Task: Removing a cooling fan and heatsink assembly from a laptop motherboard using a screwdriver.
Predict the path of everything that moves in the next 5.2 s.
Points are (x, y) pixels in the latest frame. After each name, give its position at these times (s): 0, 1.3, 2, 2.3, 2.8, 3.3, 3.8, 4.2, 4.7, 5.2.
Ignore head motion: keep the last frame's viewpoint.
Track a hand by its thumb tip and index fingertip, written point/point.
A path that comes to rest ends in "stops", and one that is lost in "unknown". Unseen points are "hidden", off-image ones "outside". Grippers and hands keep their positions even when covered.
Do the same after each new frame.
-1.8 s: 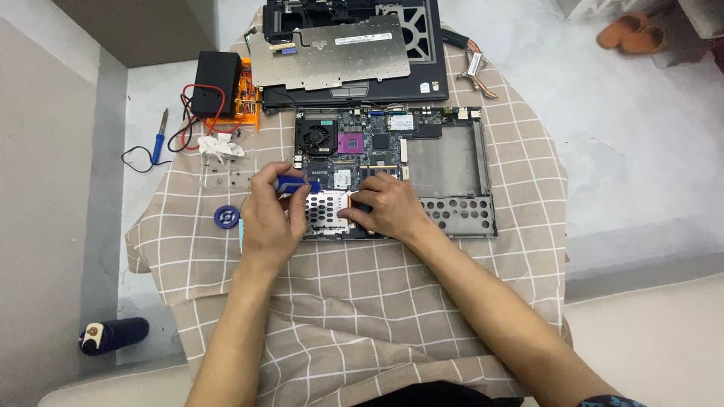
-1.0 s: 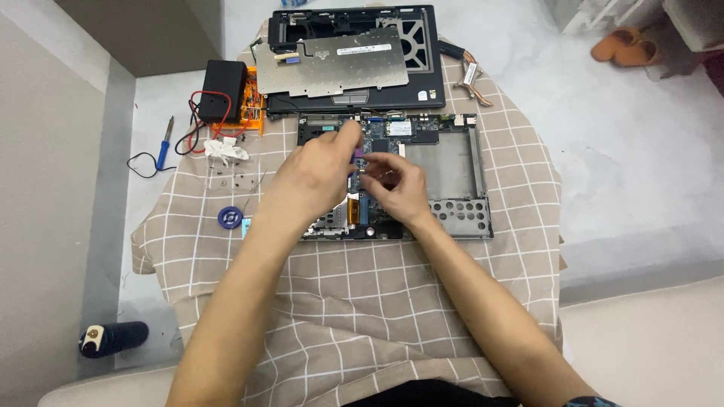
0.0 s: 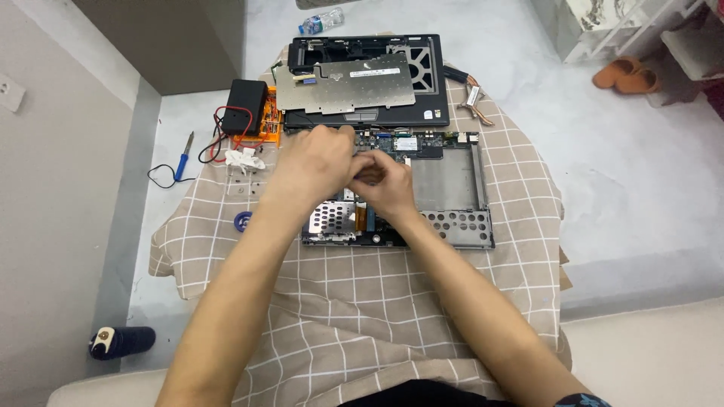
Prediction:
blue-handled screwdriver: hidden (354, 174) (356, 168) (360, 162) (360, 162) (342, 166) (324, 163) (221, 151) (180, 164) (172, 158)
left hand: (357, 157)/(340, 149) (350, 158)/(339, 154) (358, 181)/(371, 149) (368, 175)/(355, 156) (367, 178)/(358, 151) (337, 161)/(358, 141) (314, 160)/(334, 136) (207, 162)/(221, 121) (161, 176)/(167, 140) (162, 167)/(130, 128)
right hand: (343, 182)/(354, 162) (344, 185)/(348, 170) (353, 182)/(354, 174) (351, 187)/(360, 168) (354, 187)/(362, 167) (361, 213)/(361, 175) (342, 206)/(341, 194) (276, 198)/(264, 185) (257, 197)/(248, 188) (275, 201)/(264, 189)

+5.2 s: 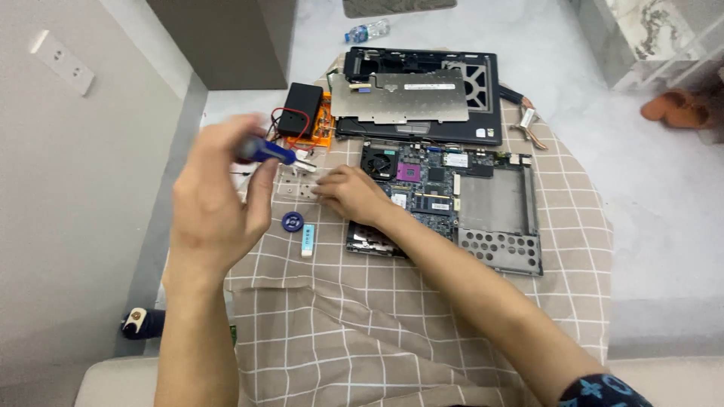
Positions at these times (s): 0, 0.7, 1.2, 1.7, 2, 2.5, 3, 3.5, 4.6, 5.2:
blue-handled screwdriver: (278, 155) (299, 235) (313, 217) (314, 216) (315, 216) (296, 212) (368, 224) hidden (394, 216) (422, 219)
perforated metal card cage with orange ribbon cable: (368, 237) (390, 225) (394, 225) (396, 228) (394, 228) (394, 223) (407, 224) (405, 219) (427, 226) (427, 226)
left hand: (264, 162)/(250, 122) (377, 243)/(381, 211) (383, 242)/(394, 203) (386, 240)/(394, 201) (372, 232)/(383, 206) (386, 226)/(376, 200) (390, 235)/(396, 196) (413, 249)/(408, 209) (411, 219)/(394, 208) (422, 227)/(409, 230)
right hand: (326, 201)/(317, 188) (411, 253)/(420, 215) (417, 242)/(420, 214) (419, 232)/(420, 216) (422, 225)/(422, 218) (423, 230)/(414, 221) (423, 229)/(419, 230) (419, 228)/(429, 226) (435, 200)/(434, 195) (434, 204)/(437, 201)

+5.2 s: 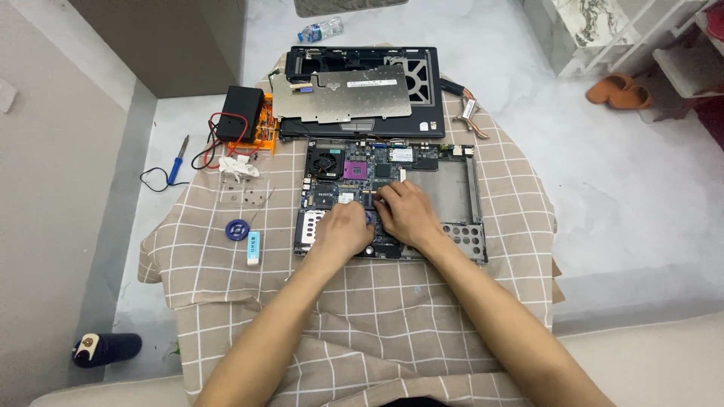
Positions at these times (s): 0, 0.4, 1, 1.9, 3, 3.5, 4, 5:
blue-handled screwdriver: (368, 217) (357, 218) (310, 223) (336, 240) (336, 240) (336, 241) (316, 209) (316, 216)
perforated metal card cage with orange ribbon cable: (320, 227) (320, 227) (352, 201) (365, 204) (360, 206) (357, 207) (361, 205) (355, 194)
left hand: (367, 226)/(356, 230) (364, 227)/(354, 236) (330, 184)/(335, 191) (328, 202)/(344, 191) (353, 201)/(352, 180) (354, 203)/(351, 181) (352, 213)/(342, 186) (344, 203)/(340, 197)
right hand: (378, 202)/(380, 198) (378, 203)/(380, 198) (379, 203)/(379, 197) (369, 227)/(364, 182) (367, 230)/(364, 191) (367, 230)/(362, 192) (369, 229)/(365, 192) (376, 203)/(375, 199)

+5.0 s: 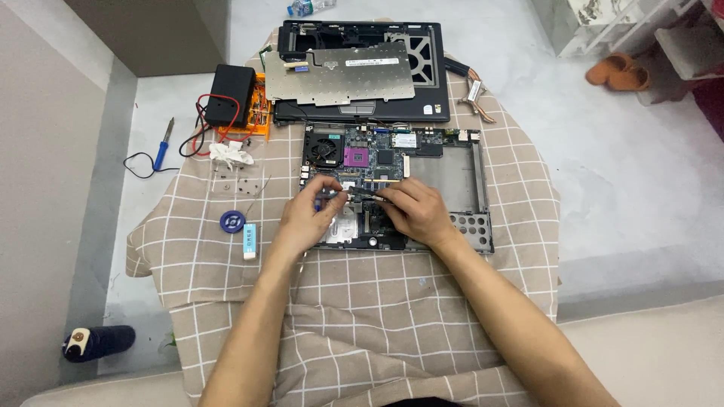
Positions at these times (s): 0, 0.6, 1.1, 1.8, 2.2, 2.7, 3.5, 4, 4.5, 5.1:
blue-handled screwdriver: (317, 213) (321, 217) (319, 228) (326, 211) (341, 249) (353, 268) (336, 267) (328, 253) (346, 272) (304, 241)
perforated metal card cage with orange ribbon cable: (365, 194) (367, 198) (366, 197) (388, 191) (437, 247) (448, 280) (448, 266) (432, 241) (436, 247) (416, 156)
left hand: (346, 199)/(341, 192) (345, 193)/(343, 195) (346, 194)/(343, 192) (358, 204)/(352, 196) (387, 305)/(385, 204) (402, 329)/(410, 241) (381, 252)/(380, 233) (383, 242)/(380, 238) (392, 291)/(390, 278) (315, 202)/(296, 170)
right hand: (380, 199)/(380, 194) (380, 199)/(380, 196) (381, 198)/(380, 195) (399, 193)/(411, 180) (458, 253)/(463, 223) (464, 288)/(471, 250) (462, 283)/(481, 250) (440, 252)/(454, 241) (439, 256)/(454, 227) (429, 168)/(437, 159)

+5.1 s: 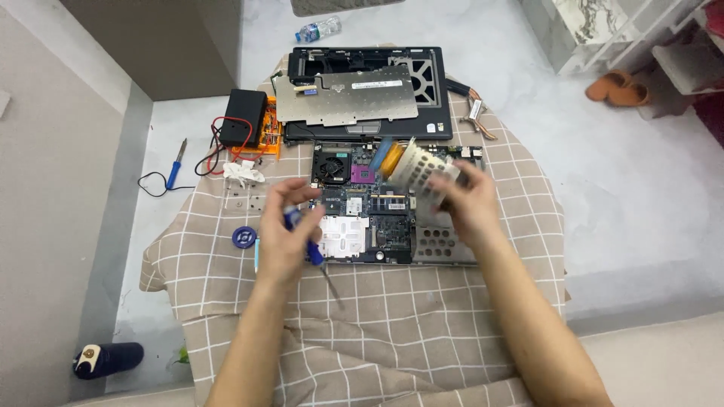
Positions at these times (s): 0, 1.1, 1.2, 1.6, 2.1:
blue-handled screwdriver: (312, 250) (289, 218) (298, 221) (295, 221) (285, 218)
perforated metal card cage with orange ribbon cable: (419, 168) (429, 110) stops
left hand: (322, 213)/(304, 183) (307, 207)/(289, 188) (319, 211)/(296, 189) (317, 210)/(300, 189) (311, 208)/(296, 187)
right hand: (430, 179)/(438, 171) (425, 176)/(440, 155) (425, 175)/(441, 149) (424, 174)/(435, 145) (434, 172)/(451, 137)

